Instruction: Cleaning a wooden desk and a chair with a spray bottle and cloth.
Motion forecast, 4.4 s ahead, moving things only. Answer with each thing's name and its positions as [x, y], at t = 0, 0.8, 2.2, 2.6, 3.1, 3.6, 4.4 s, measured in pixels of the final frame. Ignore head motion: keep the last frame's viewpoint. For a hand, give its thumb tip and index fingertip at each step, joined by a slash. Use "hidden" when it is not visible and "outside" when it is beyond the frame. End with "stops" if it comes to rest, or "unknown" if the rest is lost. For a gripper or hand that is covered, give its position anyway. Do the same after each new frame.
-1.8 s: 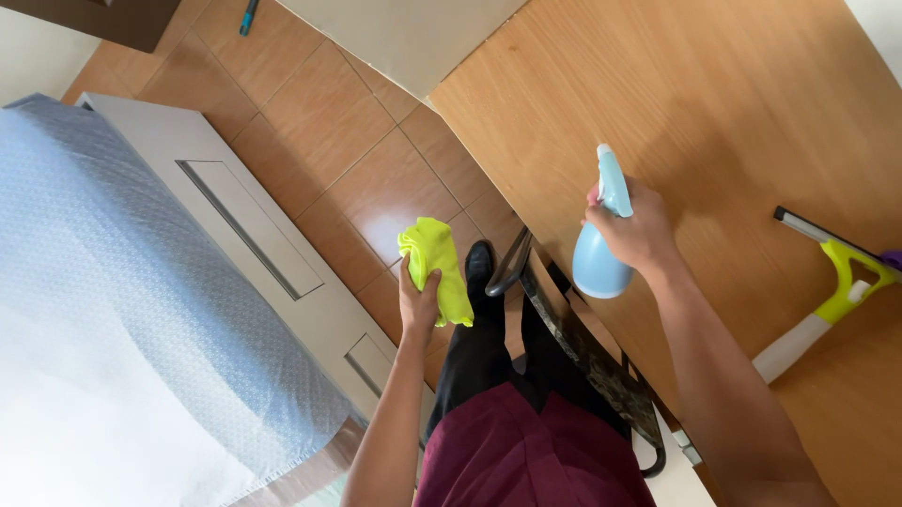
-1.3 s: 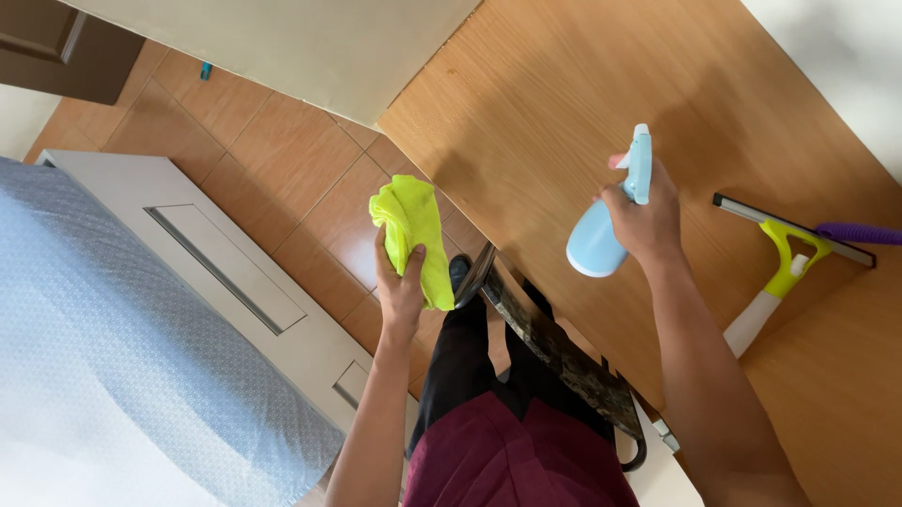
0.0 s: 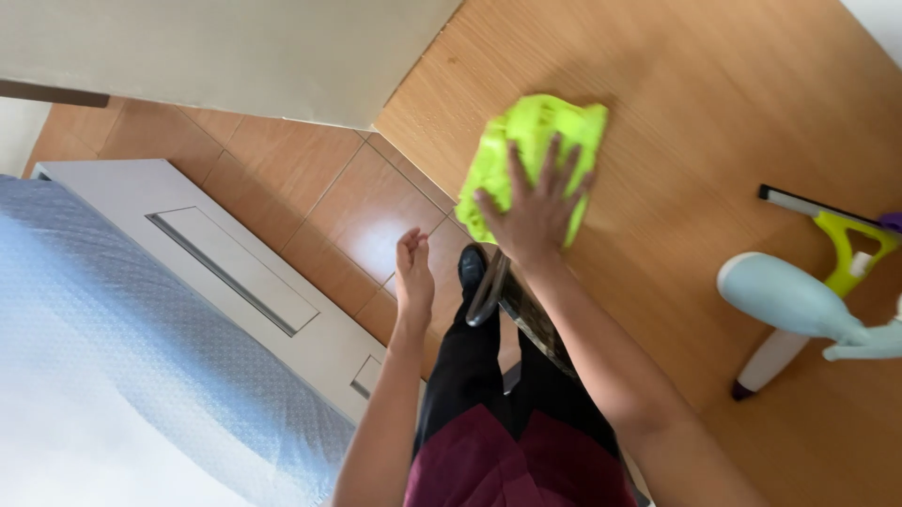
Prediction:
neon yellow-green cloth: [536, 158] outside outside [491, 113] [658, 72] [545, 215] outside
left hand: [423, 244]/[421, 232] [467, 139]/[440, 114] [464, 135]/[435, 109] [406, 171]/[384, 155] [418, 178]/[438, 166] [456, 144]/[444, 117] [491, 140]/[467, 104]
right hand: [480, 191]/[523, 142] outside outside [468, 156]/[486, 106] [617, 64]/[677, 26] [520, 272]/[536, 223] outside

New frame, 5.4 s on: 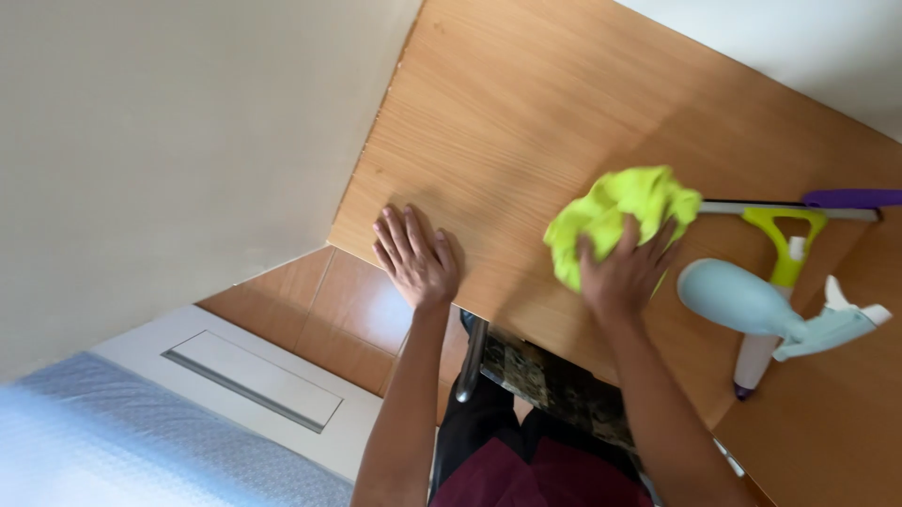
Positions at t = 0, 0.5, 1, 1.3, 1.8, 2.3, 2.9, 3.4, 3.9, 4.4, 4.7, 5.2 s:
neon yellow-green cloth: [617, 218] [592, 44] [551, 56] [551, 56] [551, 56] [551, 56] [551, 56] [551, 56] [551, 56] [551, 56] [551, 56] [558, 46]
rainbow duster with purple handle: [854, 199] [854, 199] [854, 199] [854, 199] [714, 399] outside outside outside outside outside outside outside
left hand: [436, 232]/[400, 207] [440, 229]/[405, 204] [432, 229]/[399, 202] [567, 291]/[551, 252] [662, 417]/[692, 387] [730, 455]/[791, 459] outside outside [725, 173]/[720, 164] [646, 270]/[652, 236] [647, 303]/[656, 232] [585, 112]/[577, 65]
right hand: [581, 237]/[629, 213] [549, 30]/[615, 12] [524, 363]/[518, 332] [657, 399]/[646, 391] [684, 396]/[726, 363] [838, 434]/[873, 422] outside outside outside outside [845, 256]/[900, 250] [689, 323]/[755, 282]

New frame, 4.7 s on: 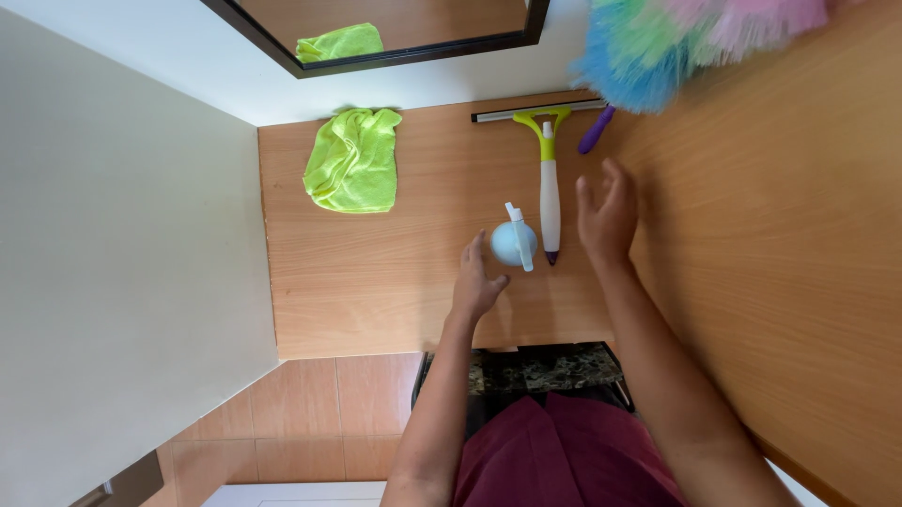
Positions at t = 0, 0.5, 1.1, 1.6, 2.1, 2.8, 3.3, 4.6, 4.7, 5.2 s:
neon yellow-green cloth: [352, 162] [355, 156] [396, 282] [361, 164] [448, 233] [483, 256] [470, 259] [479, 258] [479, 258] [476, 232]
light blue spray bottle: [514, 242] [514, 242] [516, 238] [509, 299] [509, 328] [568, 303] [568, 303] [561, 299] [568, 295] [606, 220]
green and white squeegee: [548, 169] [548, 169] [548, 169] [548, 169] [548, 169] [579, 180] [544, 163] [327, 166] [325, 169] [332, 210]
left hand: [510, 277]/[481, 229] [399, 181]/[374, 159] [419, 297]/[402, 275] [394, 156]/[362, 138] [472, 260]/[455, 234] [510, 283]/[494, 252] [549, 213]/[527, 201] [338, 212]/[314, 205] [336, 210]/[307, 202] [464, 253]/[438, 225]
right hand: [580, 181]/[609, 159] [531, 276]/[543, 227] [497, 256]/[518, 219] [490, 308]/[519, 276] [500, 350]/[515, 301] [597, 254]/[615, 225] [553, 205]/[554, 178] [533, 318]/[573, 279] [538, 313]/[580, 277] [566, 254]/[607, 220]

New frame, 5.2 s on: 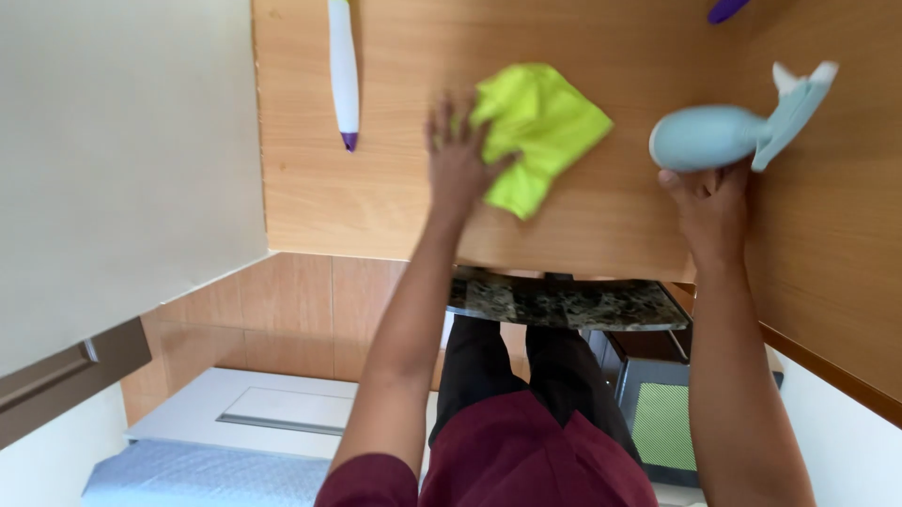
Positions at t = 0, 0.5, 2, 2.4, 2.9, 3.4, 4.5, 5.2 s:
neon yellow-green cloth: [537, 132] [611, 182] [609, 225] [609, 225] [609, 225] [612, 225] [523, 435] [548, 416]
light blue spray bottle: [733, 134] [725, 112] [725, 112] [725, 112] [725, 112] [739, 98] [565, 335] [663, 383]
marble-patterned chair with black frame: [567, 301] [567, 301] [444, 318] [404, 342] [415, 333] stops
left hand: [519, 156]/[490, 115] [558, 235]/[567, 193] [325, 466]/[334, 461] outside [590, 266]/[520, 250] [584, 253]/[542, 261] [517, 462]/[519, 439] [533, 425]/[535, 398]
right hand: [662, 175]/[728, 136] [562, 174]/[582, 135] [528, 503]/[542, 459] [518, 474]/[510, 457] [738, 82]/[865, 48] [772, 47]/[850, 28] [541, 312]/[537, 297] [649, 355]/[652, 331]

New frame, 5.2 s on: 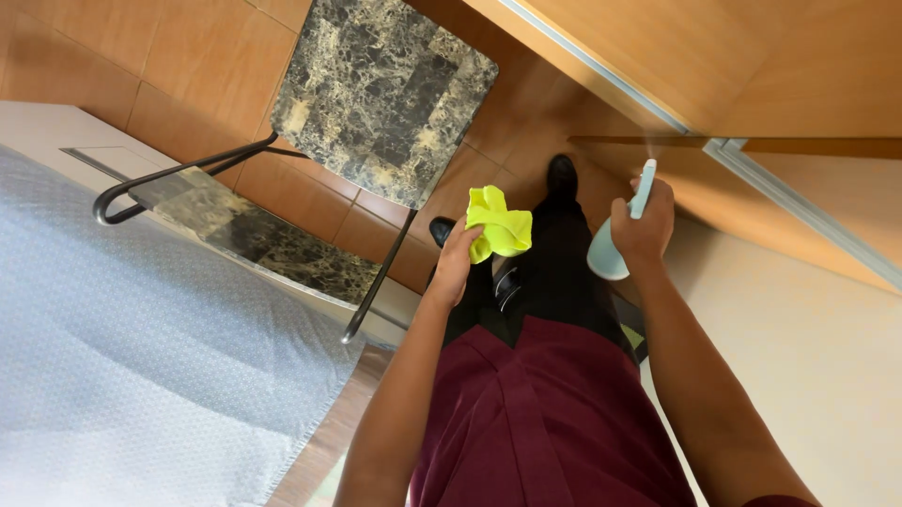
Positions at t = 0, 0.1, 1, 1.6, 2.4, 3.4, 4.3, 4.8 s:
neon yellow-green cloth: [496, 225] [506, 224] [634, 137] [545, 75] outside outside [675, 112] [667, 123]
light blue spray bottle: [620, 232] [632, 217] [766, 10] stops
left hand: [477, 228]/[487, 211] [487, 223]/[495, 206] [676, 138]/[667, 148] [573, 65]/[552, 57] outside outside [703, 103]/[650, 99] unknown
right hand: [621, 201]/[639, 175] [638, 188]/[651, 174] [719, 115]/[757, 87] [609, 91]/[619, 53] outside outside [751, 150]/[702, 135] [688, 138]/[654, 139]

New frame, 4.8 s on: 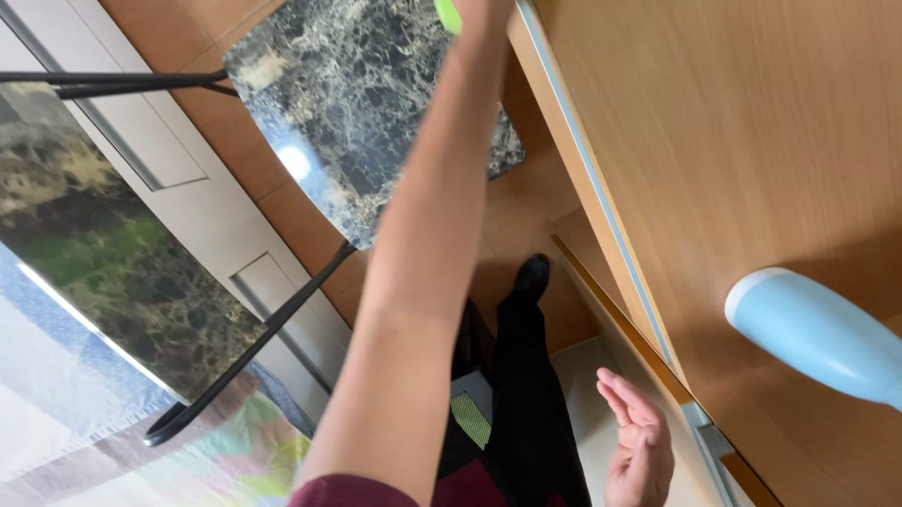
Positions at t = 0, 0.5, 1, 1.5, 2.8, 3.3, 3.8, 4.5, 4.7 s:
neon yellow-green cloth: [641, 346] [627, 343] [615, 340] [378, 323] [376, 340] [389, 300] [439, 256] [369, 208] [392, 232]
light blue spray bottle: [817, 335] [817, 335] [742, 331] [459, 271] [358, 247] [485, 217] [741, 157] hidden hidden
right hand: [660, 433]/[624, 388] [809, 375]/[899, 385] [709, 351]/[775, 332] [442, 248]/[441, 233] [332, 233]/[329, 214] unknown

